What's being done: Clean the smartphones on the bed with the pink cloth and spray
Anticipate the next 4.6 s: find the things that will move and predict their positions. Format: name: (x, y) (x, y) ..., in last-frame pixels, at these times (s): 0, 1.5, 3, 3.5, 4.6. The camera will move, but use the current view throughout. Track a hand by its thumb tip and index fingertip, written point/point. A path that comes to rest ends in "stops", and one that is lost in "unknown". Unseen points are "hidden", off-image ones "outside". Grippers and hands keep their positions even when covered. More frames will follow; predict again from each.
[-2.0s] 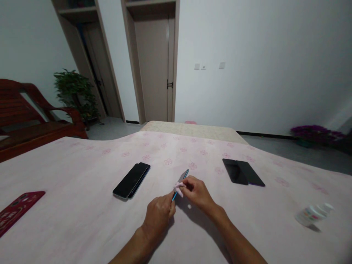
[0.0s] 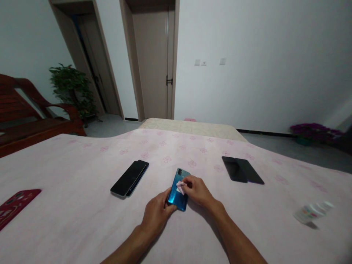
small pink cloth: (180, 187) (184, 185) (193, 176) (189, 174) (184, 198)
left hand: (174, 205)/(176, 189) (178, 199)/(177, 189) (168, 197)/(173, 194) (167, 195)/(172, 195) (167, 200)/(170, 202)
right hand: (183, 183)/(182, 185) (187, 182)/(185, 184) (195, 173)/(193, 177) (190, 172)/(188, 171) (184, 196)/(182, 199)

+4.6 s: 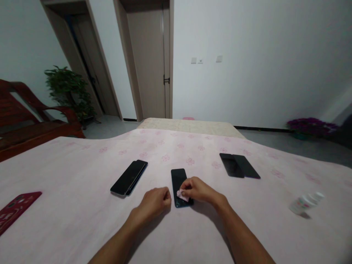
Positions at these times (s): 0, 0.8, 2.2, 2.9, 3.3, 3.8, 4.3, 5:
blue smartphone: (181, 187) (177, 194) (175, 185) stops
small pink cloth: (182, 195) (196, 188) (182, 175) (181, 179) (180, 183) (170, 197) (173, 197) (171, 199)
left hand: (166, 198)/(168, 199) (165, 191)/(178, 181) (173, 190)/(171, 196) (171, 184)/(171, 197) (168, 182)/(170, 195) (165, 182)/(169, 183) stops
right hand: (183, 193)/(180, 196) (197, 186)/(195, 188) (185, 174)/(183, 175) (183, 179)/(180, 179) (183, 184)/(180, 184) (175, 196)/(172, 198) (175, 196)/(171, 200) (173, 197)/(170, 201)

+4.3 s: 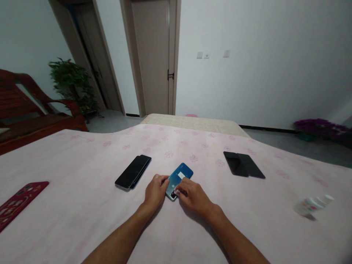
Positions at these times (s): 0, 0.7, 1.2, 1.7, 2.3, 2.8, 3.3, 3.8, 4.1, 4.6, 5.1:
small pink cloth: (177, 192) (174, 194) (176, 183) (174, 183) (174, 192) (175, 191) (178, 186) (180, 179) (178, 180) (178, 178) (198, 170)
right hand: (179, 192)/(175, 195) (177, 192)/(174, 196) (177, 184)/(174, 186) (177, 184)/(173, 186) (176, 192)/(174, 195) (177, 191)/(175, 195) (179, 186)/(177, 189) (180, 181)/(177, 183) (180, 180)/(177, 181) (182, 177)/(179, 178) (198, 170)/(195, 169)

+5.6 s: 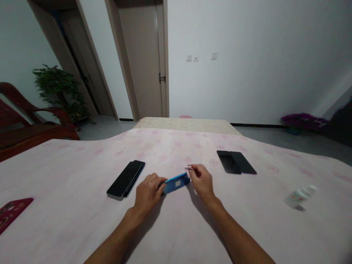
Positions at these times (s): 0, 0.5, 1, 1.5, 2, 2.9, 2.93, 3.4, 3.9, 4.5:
small pink cloth: (188, 171) (189, 171) (193, 172) (179, 178) (180, 180) (190, 171) (189, 172) (183, 177) (194, 176) (169, 186)
left hand: (165, 183)/(167, 183) (166, 184)/(168, 184) (168, 187)/(170, 186) (169, 187)/(171, 186) (170, 192)/(171, 193) (168, 192)/(169, 181) (168, 192)/(169, 182) (168, 187)/(167, 187) (166, 188)/(164, 186) (169, 186)/(163, 191)
right hand: (189, 169)/(187, 168) (191, 170)/(186, 169) (194, 170)/(192, 171) (185, 180)/(177, 178) (183, 181)/(178, 181) (192, 170)/(189, 169) (191, 170)/(188, 169) (185, 176)/(180, 176) (195, 172)/(193, 173) (174, 186)/(168, 184)

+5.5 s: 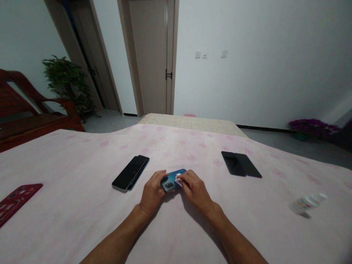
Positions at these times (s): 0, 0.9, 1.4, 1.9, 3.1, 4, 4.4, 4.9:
blue smartphone: (175, 180) (175, 179) (178, 181) (183, 184) (172, 179) (180, 185) (181, 182) (179, 178)
small pink cloth: (178, 178) (178, 177) (188, 170) (194, 170) (183, 172) (183, 172) (185, 169) (187, 171)
left hand: (171, 186)/(170, 176) (175, 190)/(167, 168) (174, 191)/(174, 172) (177, 194)/(181, 180) (175, 188)/(167, 164) (187, 195)/(185, 164) (186, 194)/(186, 165) (182, 192)/(183, 170)
right hand: (181, 179)/(177, 181) (179, 177)/(174, 177) (190, 170)/(185, 169) (195, 168)/(190, 168) (186, 170)/(181, 167) (190, 178)/(181, 178) (192, 172)/(183, 170) (195, 174)/(184, 171)

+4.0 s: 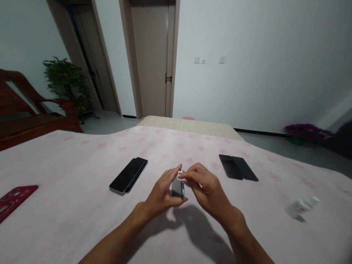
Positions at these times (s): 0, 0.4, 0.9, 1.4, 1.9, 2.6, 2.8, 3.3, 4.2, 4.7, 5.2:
small pink cloth: (180, 175) (183, 171) (184, 173) (189, 177) (188, 179) (181, 169) (176, 174) (176, 180) (176, 182) (178, 183) (177, 190)
left hand: (184, 198)/(183, 166) (184, 196)/(184, 167) (180, 195)/(181, 173) (173, 193)/(172, 178) (174, 205)/(172, 182) (176, 209)/(175, 192) (176, 209)/(175, 193) (175, 204)/(175, 191) (175, 204)/(176, 192) (174, 203)/(176, 192) (163, 190)/(170, 187)
right hand: (188, 180)/(179, 180) (189, 174)/(181, 172) (192, 176)/(182, 173) (190, 175)/(187, 177) (190, 177)/(187, 179) (183, 168)/(180, 169) (178, 172)/(176, 173) (178, 178)/(175, 179) (179, 181)/(175, 183) (180, 184)/(176, 185) (180, 190)/(176, 191)

